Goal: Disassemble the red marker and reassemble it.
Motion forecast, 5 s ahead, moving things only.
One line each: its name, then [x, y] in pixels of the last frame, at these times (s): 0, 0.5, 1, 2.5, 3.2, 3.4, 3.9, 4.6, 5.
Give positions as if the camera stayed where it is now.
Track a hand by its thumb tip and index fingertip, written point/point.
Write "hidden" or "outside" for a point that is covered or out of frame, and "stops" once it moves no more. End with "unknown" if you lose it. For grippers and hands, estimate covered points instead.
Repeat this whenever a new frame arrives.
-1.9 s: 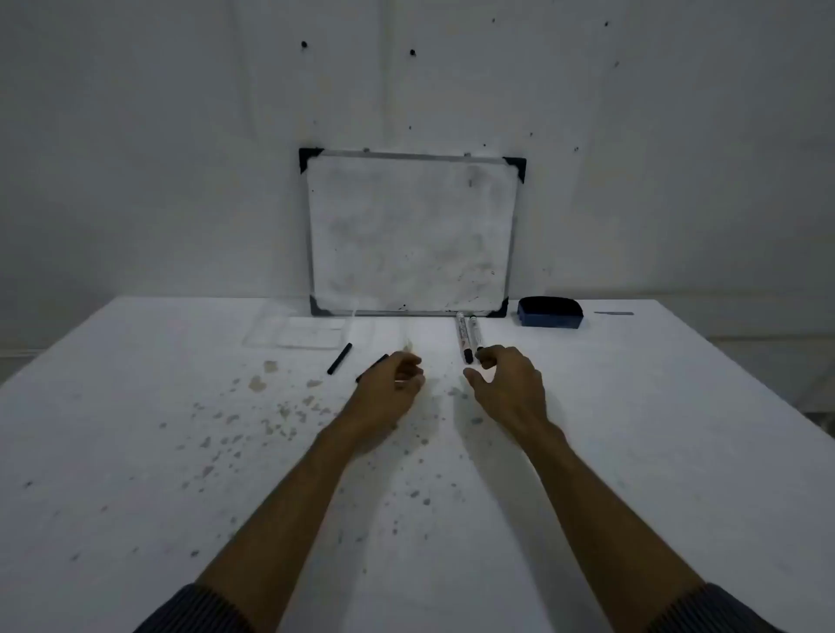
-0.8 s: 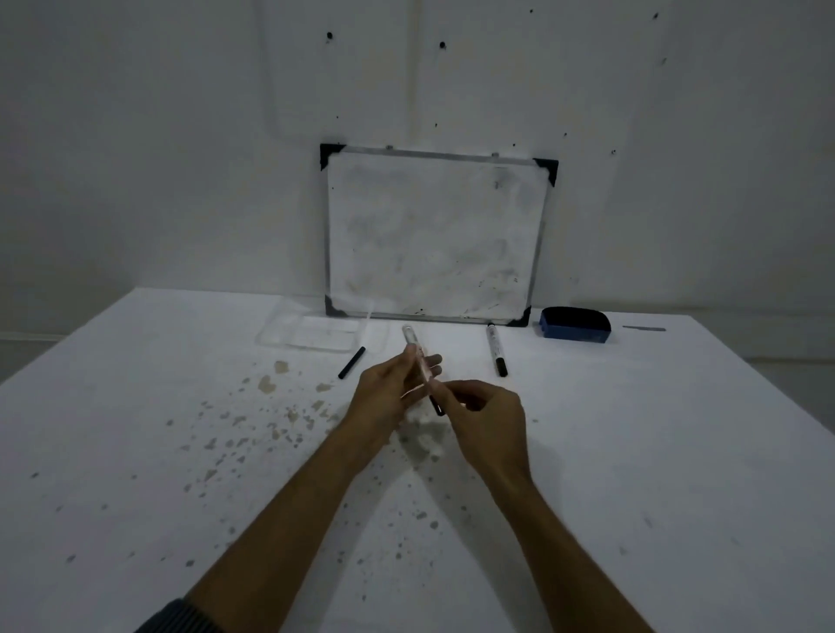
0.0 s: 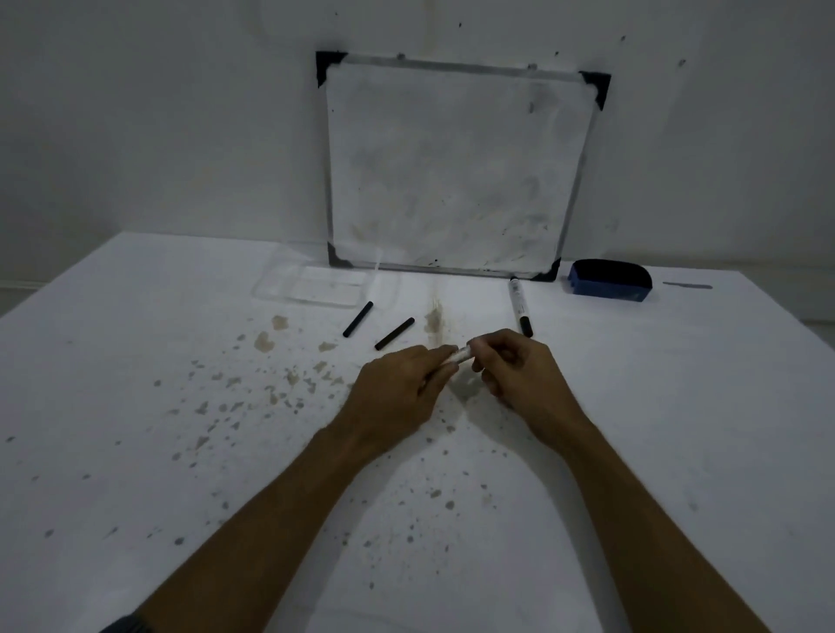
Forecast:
white marker with red label and black cap: [441, 364] [441, 374] [440, 371] [419, 370] [437, 368] [428, 351] [470, 330] [491, 329] [480, 353]
small white marker end plug: hidden hidden hidden [446, 369] [441, 386] [439, 392] [434, 409] stops
dark ink cartridge: hidden hidden hidden hidden hidden hidden [408, 360] [412, 356] [368, 331]
left hand: [453, 364]/[458, 341] [461, 364]/[461, 373] [453, 374]/[465, 360] [436, 358]/[443, 354] [417, 326]/[433, 341] [400, 323]/[420, 330] [408, 341]/[446, 354] [418, 341]/[433, 353] [377, 325]/[389, 322]
right hand: [476, 342]/[470, 350] [489, 332]/[483, 378] [481, 334]/[477, 382] [459, 344]/[462, 363] [454, 337]/[462, 332] [420, 365]/[444, 332] [486, 313]/[471, 333] [501, 314]/[483, 327] [467, 351]/[478, 345]

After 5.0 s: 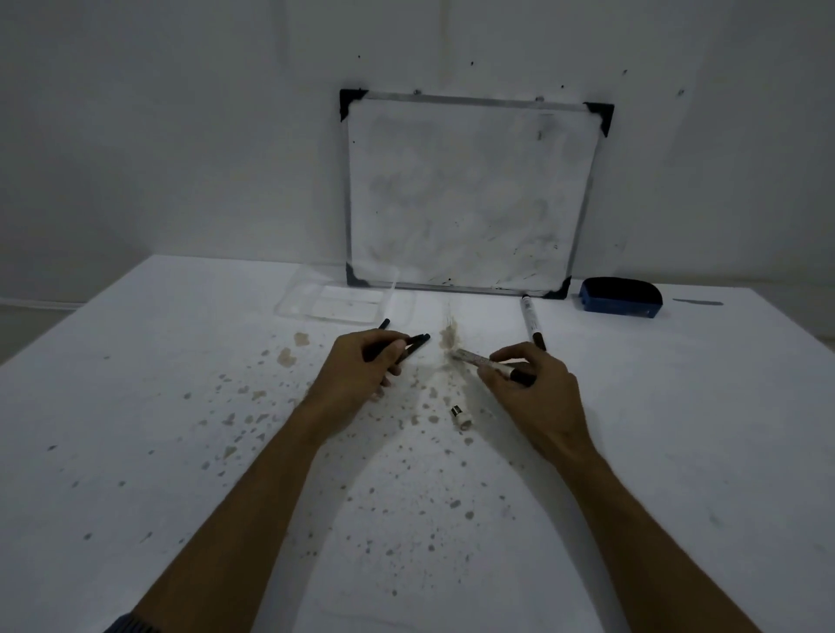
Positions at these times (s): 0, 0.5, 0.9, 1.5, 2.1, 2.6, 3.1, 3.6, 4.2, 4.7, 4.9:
white marker with red label and black cap: [496, 367] [491, 374] [487, 379] [487, 379] [474, 368] [475, 347] [466, 367] [462, 362] [448, 352] [403, 372] [409, 375]
small white marker end plug: [461, 418] [461, 418] [461, 418] [461, 418] [461, 418] [461, 418] [461, 418] [461, 418] [460, 413] [460, 411] [467, 380]
dark ink cartridge: [388, 346] [376, 344] [332, 263] [340, 312] stops
black ink cartridge: [412, 348] [412, 348] [412, 348] [412, 348] [411, 349] [425, 320] [409, 328] [411, 324] hidden hidden hidden
left hand: [396, 340]/[407, 337] [376, 340]/[377, 338] [331, 267]/[331, 262] [357, 270]/[357, 263] [417, 347]/[407, 340] [412, 328]/[426, 327] [408, 331]/[417, 330] [420, 330]/[406, 301] [427, 320]/[434, 304] [415, 326]/[425, 330] [427, 332]/[439, 332]
right hand: [483, 365]/[493, 359] [427, 382]/[439, 361] [381, 378]/[405, 370] [387, 375]/[404, 369] [464, 363]/[469, 352] [470, 339]/[465, 337] [462, 363]/[461, 349] [461, 362]/[464, 348] [444, 355]/[446, 335] [448, 424]/[459, 402] [469, 380]/[464, 374]

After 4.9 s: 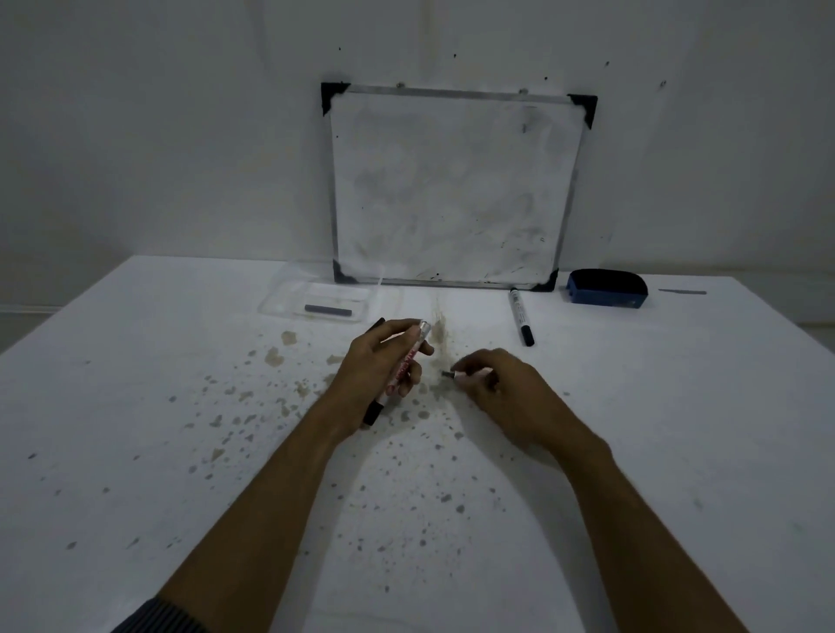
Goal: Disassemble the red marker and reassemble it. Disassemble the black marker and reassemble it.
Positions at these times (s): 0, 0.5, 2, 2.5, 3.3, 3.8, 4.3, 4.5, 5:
white marker with red label and black cap: [398, 372] [406, 382] [425, 376] [530, 369] [547, 312] stops
white marker with black label and black cap: [522, 317] [522, 317] [522, 317] [522, 317] [522, 317] [515, 312] [451, 344] [437, 346] [441, 374]
small white marker end plug: [454, 376] [458, 342] [442, 322] [509, 322] [537, 289] stops
small black marker end plug: hidden hidden hidden hidden [517, 287] [503, 287] [457, 288] [470, 328] hidden
left hand: [415, 328]/[427, 328] [436, 341]/[452, 347] [440, 326]/[454, 340] [532, 327]/[522, 331] [492, 340]/[483, 319] [471, 339]/[478, 326] [456, 303]/[469, 311] [459, 331]/[468, 332] [459, 374]/[467, 353]
right hand: [458, 375]/[453, 369] [465, 339]/[451, 331] [473, 333]/[472, 325] [541, 400]/[555, 392] [550, 322]/[556, 336] [524, 317]/[541, 331] [444, 367]/[450, 374] [488, 325]/[475, 353] [480, 343]/[468, 381]

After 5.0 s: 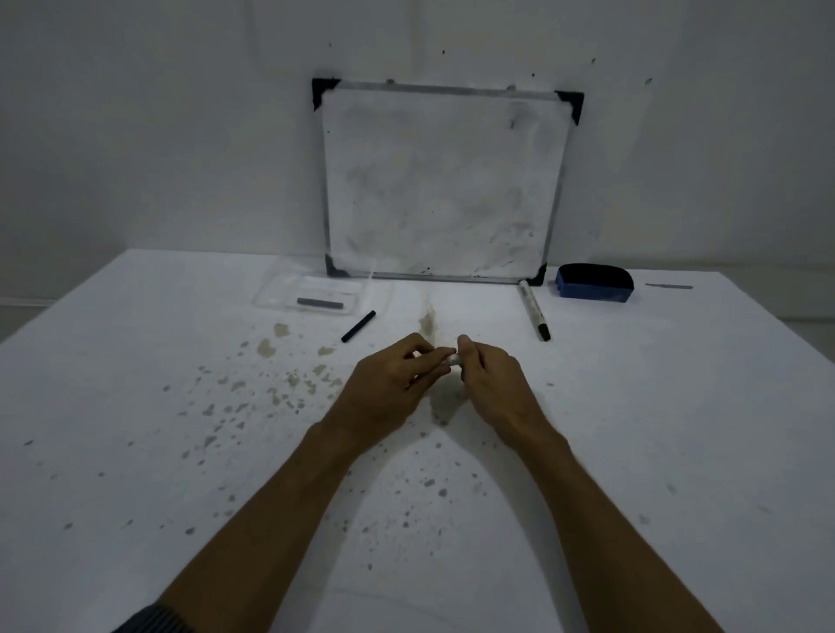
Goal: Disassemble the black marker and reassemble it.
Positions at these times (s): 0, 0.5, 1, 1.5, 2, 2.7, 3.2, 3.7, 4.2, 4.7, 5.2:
white marker with black label and black cap: [428, 364] [417, 374] [422, 383] [429, 374] [434, 378] [412, 386] [379, 360] [391, 379] [420, 339] [380, 315] [409, 333]
left hand: [445, 364]/[452, 344] [441, 363]/[447, 352] [441, 374]/[451, 367] [448, 372]/[456, 350] [455, 375]/[465, 355] [437, 385]/[443, 383] [403, 342]/[409, 356] [394, 346]/[413, 363] [357, 299]/[385, 323] [401, 312]/[413, 325] [429, 333]/[433, 351]
right hand: [465, 335]/[454, 371] [457, 344]/[451, 379] [462, 346]/[455, 388] [473, 346]/[462, 388] [476, 347]/[468, 382] [442, 382]/[448, 392] [439, 360]/[448, 362] [444, 357]/[444, 351] [474, 332]/[469, 331] [480, 338]/[442, 351] [461, 349]/[436, 362]

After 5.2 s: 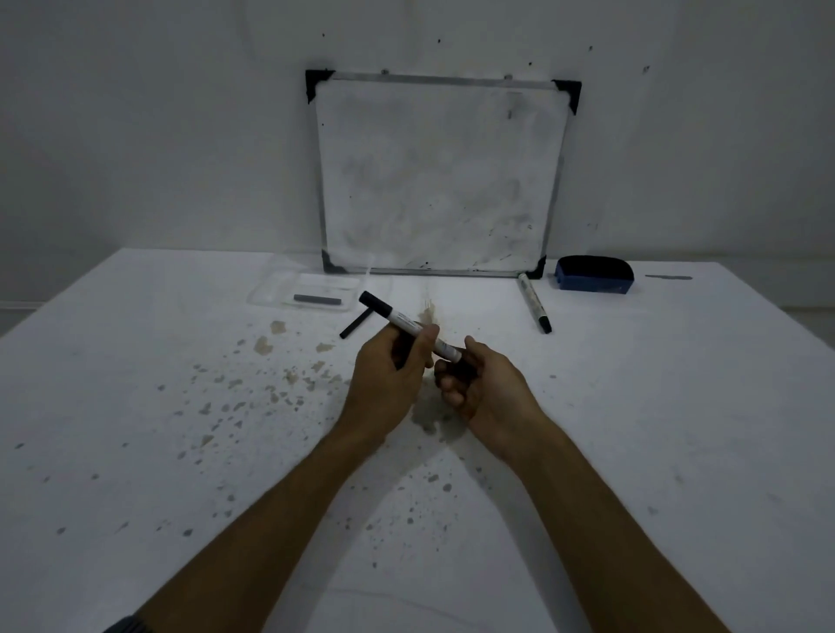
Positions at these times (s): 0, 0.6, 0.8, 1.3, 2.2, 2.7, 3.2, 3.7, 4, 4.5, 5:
white marker with black label and black cap: [410, 326] [361, 314] [370, 350] [395, 379] [395, 379] [395, 379] [395, 379] [396, 366] [397, 344] [397, 317] [396, 314]
dark ink cartridge: [467, 363] [438, 348] [444, 350] [432, 363] [330, 290] stops
black ink cartridge: [356, 322] [356, 322] [356, 322] [356, 322] [356, 322] [358, 320] [361, 322] [454, 325] [460, 324] [454, 339] [460, 337]
left hand: [430, 326]/[434, 344] [376, 300]/[384, 338] [392, 345]/[367, 385] [374, 340]/[356, 351] [313, 335]/[291, 322] [336, 336]/[323, 320] [336, 337]/[324, 327] [415, 372]/[382, 371] [402, 341]/[390, 359] [398, 316]/[416, 320] [398, 312]/[415, 311]
right hand: [463, 342]/[437, 355] [456, 362]/[451, 346] [459, 360]/[453, 348] [447, 361]/[441, 355] [331, 267]/[334, 265] [373, 309]/[373, 305] [369, 316]/[369, 313] [470, 340]/[467, 336] [476, 340]/[470, 337] [477, 342]/[470, 342] [474, 336]/[471, 331]

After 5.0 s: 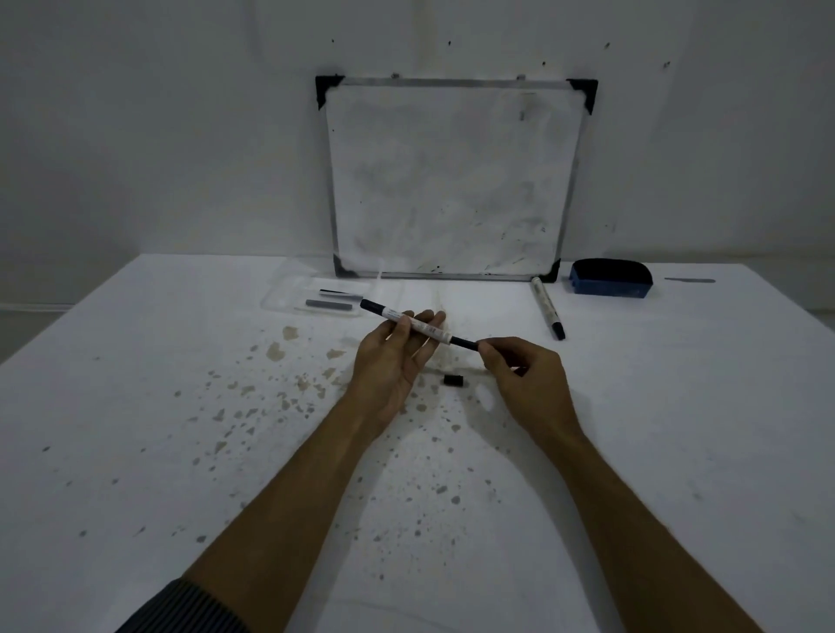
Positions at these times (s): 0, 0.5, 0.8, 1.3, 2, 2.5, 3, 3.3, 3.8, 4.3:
white marker with black label and black cap: [406, 321] [413, 325] [409, 324] [423, 324] [424, 327] [449, 323] [509, 342] [538, 338] [531, 292] [534, 292]
small black marker end plug: [453, 380] [457, 366] [460, 357] [479, 329] [479, 336] [508, 322] [538, 298] [553, 283] [533, 280] [530, 280]
black ink cartridge: [470, 345] [456, 331] hidden hidden hidden hidden hidden hidden hidden hidden
left hand: [407, 319]/[425, 318] [413, 322]/[432, 325] [412, 322]/[429, 322] [423, 324]/[436, 322] [428, 327]/[437, 324] [450, 322]/[458, 316] [494, 367]/[499, 358] [487, 368]/[479, 355] [461, 374]/[448, 347] [465, 374]/[450, 348]
right hand: [484, 344]/[481, 340] [444, 374]/[463, 340] [467, 360]/[462, 350] [494, 333]/[490, 323] [485, 340]/[484, 325] [492, 319]/[487, 311] [522, 321]/[522, 320] [527, 334]/[536, 323] [523, 309]/[536, 304] [509, 309]/[518, 304]

